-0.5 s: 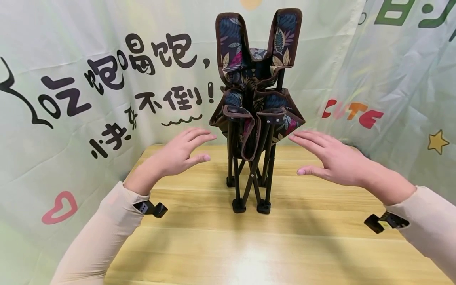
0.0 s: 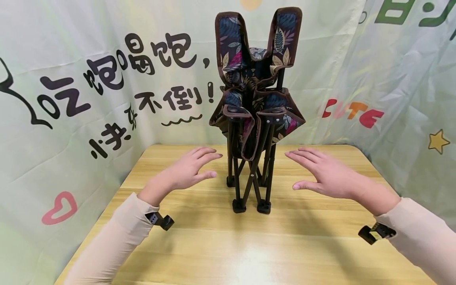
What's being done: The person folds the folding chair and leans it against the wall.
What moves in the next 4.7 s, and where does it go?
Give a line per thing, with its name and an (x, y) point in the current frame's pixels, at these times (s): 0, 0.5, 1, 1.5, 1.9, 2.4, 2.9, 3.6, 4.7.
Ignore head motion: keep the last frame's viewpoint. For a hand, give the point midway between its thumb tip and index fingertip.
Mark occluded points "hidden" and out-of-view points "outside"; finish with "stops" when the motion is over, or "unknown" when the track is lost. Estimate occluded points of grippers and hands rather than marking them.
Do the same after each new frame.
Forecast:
left hand: (222, 164) (227, 175) (233, 184) (239, 190) (242, 192) (245, 192) (245, 191) (243, 184) (244, 176)
right hand: (294, 172) (288, 181) (283, 187) (278, 188) (273, 188) (270, 190) (270, 190) (267, 185) (267, 177)

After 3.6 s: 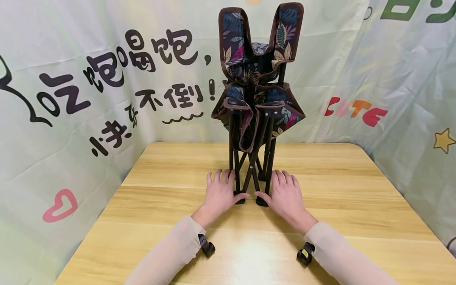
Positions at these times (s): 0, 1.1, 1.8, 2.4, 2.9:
leaf-patterned folding chair: (255, 104) (255, 99) (256, 98) (256, 95) (256, 93)
left hand: (245, 183) (245, 174) (245, 171) (245, 167) (245, 163)
right hand: (269, 183) (269, 175) (268, 172) unknown

